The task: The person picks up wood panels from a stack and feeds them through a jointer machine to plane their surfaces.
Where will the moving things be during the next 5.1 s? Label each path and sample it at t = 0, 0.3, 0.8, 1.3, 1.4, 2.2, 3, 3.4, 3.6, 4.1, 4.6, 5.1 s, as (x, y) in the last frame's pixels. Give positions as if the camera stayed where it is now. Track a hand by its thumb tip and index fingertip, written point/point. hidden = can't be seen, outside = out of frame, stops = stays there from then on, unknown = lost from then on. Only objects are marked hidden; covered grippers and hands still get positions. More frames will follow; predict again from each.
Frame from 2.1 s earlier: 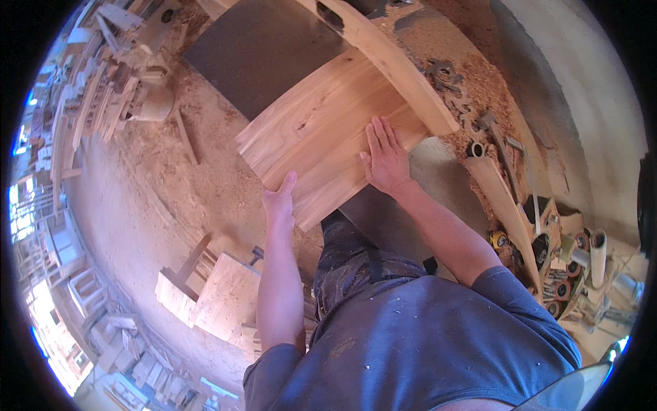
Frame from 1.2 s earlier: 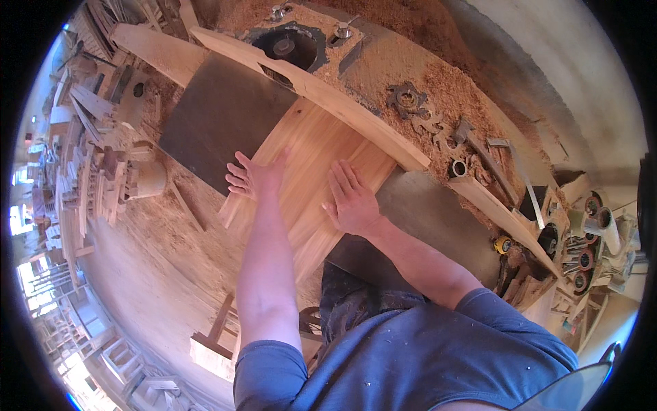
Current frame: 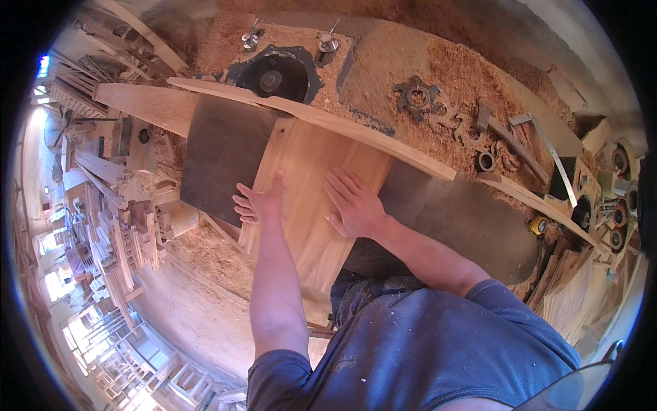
wood panel with a dark knot streak: (313, 200) (306, 196) (294, 191) (284, 186) (282, 187) (263, 178) (250, 171) (242, 169) (238, 167) (227, 169) (315, 223) (354, 204)
right hand: (332, 216)/(329, 183) (325, 213)/(323, 180) (311, 208)/(309, 174) (300, 204)/(297, 170) (297, 202)/(294, 168) (277, 193)/(273, 160) (258, 183)/(255, 151) (248, 179)/(247, 147) (243, 176)/(242, 145) (229, 178)/(228, 148) (329, 252)/(320, 229) (396, 241)/(393, 220)

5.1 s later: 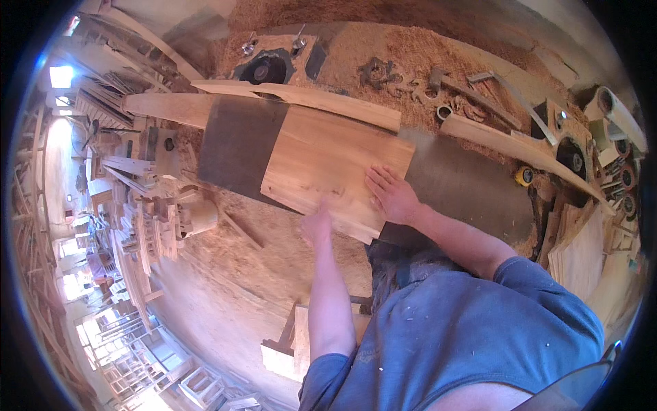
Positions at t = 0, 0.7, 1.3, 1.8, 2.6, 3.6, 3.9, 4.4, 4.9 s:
wood panel with a dark knot streak: (337, 170) (336, 166) (310, 157) (282, 148) (235, 137) (336, 191) (355, 172) (335, 166) (323, 162)
left hand: (326, 197)/(310, 214) (296, 153)/(260, 165) (275, 145)/(241, 158) (249, 138)/(218, 153) (205, 133)/(185, 145) (314, 256)/(310, 256) (367, 218)/(359, 219) (314, 149)/(273, 158) (307, 145)/(264, 155)
right hand: (375, 199)/(369, 178) (366, 190)/(362, 167) (336, 182)/(332, 156) (298, 169)/(295, 144) (234, 147)/(236, 126) (329, 206)/(319, 184) (383, 205)/(379, 180) (361, 194)/(358, 169) (349, 188)/(344, 161)

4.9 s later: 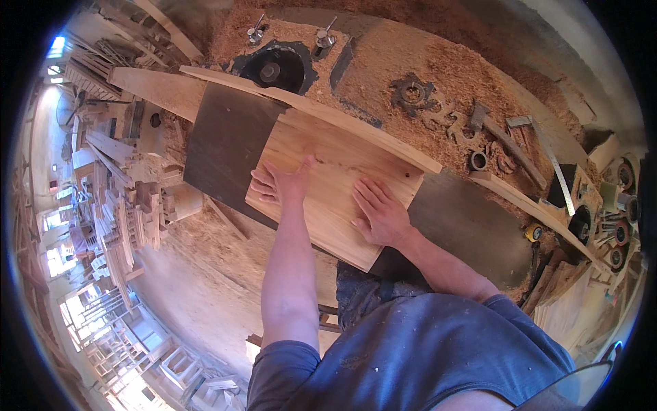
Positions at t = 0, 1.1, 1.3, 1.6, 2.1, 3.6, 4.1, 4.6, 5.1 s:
wood panel with a dark knot streak: (331, 185) (276, 161) (269, 152) (254, 142) (211, 130) (236, 225) (327, 274) (507, 217) (553, 292)
left hand: (313, 159)/(260, 164) (258, 138)/(220, 144) (250, 131)/(212, 139) (234, 122)/(200, 131) (202, 110)/(185, 120) (247, 286)/(244, 272) (320, 328)/(311, 314) (426, 264)/(437, 241) (463, 268)/(462, 237)
right hand: (359, 222)/(357, 193) (294, 193)/(293, 160) (283, 187)/(283, 154) (263, 175)/(261, 142) (220, 151)/(221, 124) (289, 211)/(297, 212) (384, 265)/(387, 267) (520, 286)/(512, 279) (523, 336)/(527, 341)

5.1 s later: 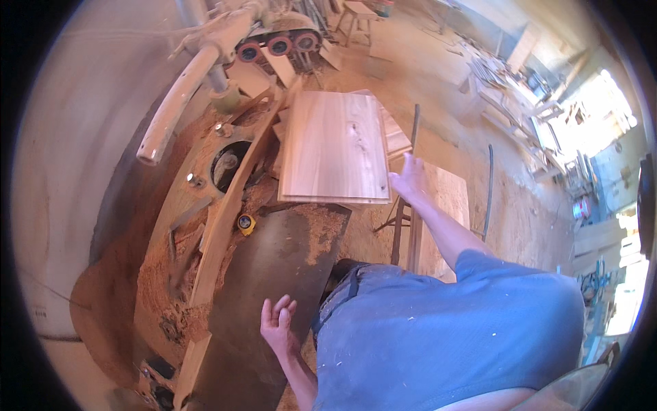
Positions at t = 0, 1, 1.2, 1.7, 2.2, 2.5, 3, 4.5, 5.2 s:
wood panel with a cluster of small knots: (443, 218) (418, 316) (410, 307) (407, 313) (391, 352) (386, 396) outside (275, 390) (246, 407)
left hand: (284, 309)/(266, 300) (423, 300)/(438, 299) (424, 290)/(437, 285) (427, 304)/(445, 300) (425, 339)/(429, 342) (423, 377)/(419, 380) outside (345, 382)/(333, 376) (316, 395)/(320, 389)
right hand: (391, 173)/(402, 158) (289, 331)/(290, 341) (317, 338)/(322, 347) (329, 318)/(330, 322) (347, 347)/(347, 344) (333, 374)/(335, 374) (345, 398)/outside (288, 350)/(274, 365) (267, 378)/(251, 381)

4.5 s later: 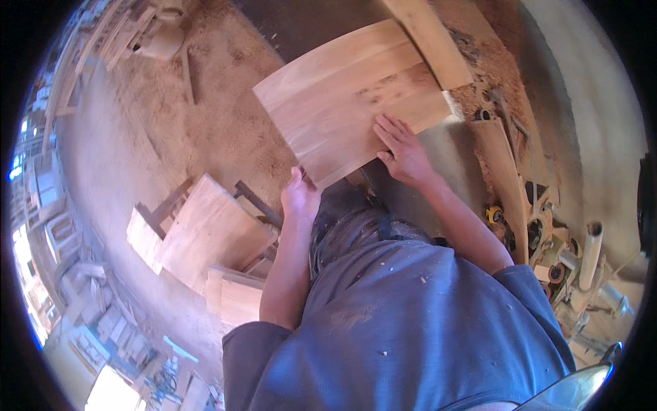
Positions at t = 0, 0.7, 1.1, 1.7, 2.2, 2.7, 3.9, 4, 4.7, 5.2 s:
wood panel with a cluster of small knots: (349, 103) (349, 77) (353, 71) (345, 71) (340, 61) (339, 45) (330, 31) (329, 30) (323, 20) (316, 12)
left hand: (289, 171)/(302, 162) (292, 129)/(289, 133) (339, 51)/(293, 28) (342, 36)/(294, 15) (333, 30)/(287, 10) unknown
right hand: (382, 153)/(377, 125) (363, 103)/(370, 81) (369, 99)/(379, 78) (360, 90)/(377, 69) (350, 79)/(368, 58) (344, 69)/(361, 49) (332, 52)/(352, 31) (331, 50)/(350, 31) (324, 41)/(343, 20) (317, 32)/(336, 13)

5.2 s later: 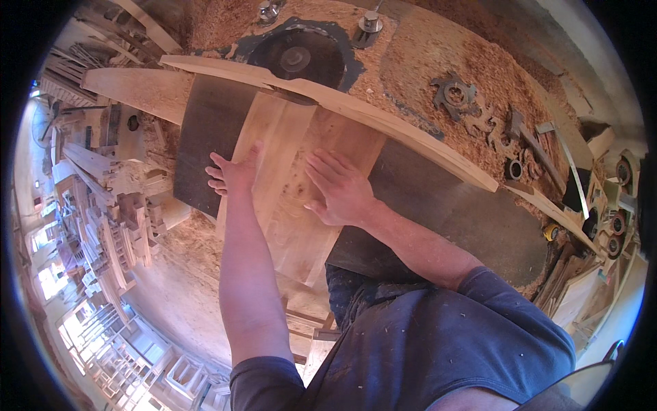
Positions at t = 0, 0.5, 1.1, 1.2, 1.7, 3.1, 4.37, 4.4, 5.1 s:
wood panel with a cluster of small knots: (294, 183) (282, 178) (273, 172) (272, 172) (258, 167) (246, 161) (245, 160) (241, 159) (239, 157)
right hand: (313, 205)/(312, 168) (300, 198)/(297, 162) (287, 192)/(285, 156) (285, 191)/(283, 155) (275, 185)/(271, 150) (255, 174)/(254, 142) (251, 171)/(250, 140) (251, 171)/(249, 140) (245, 166)/(244, 138)

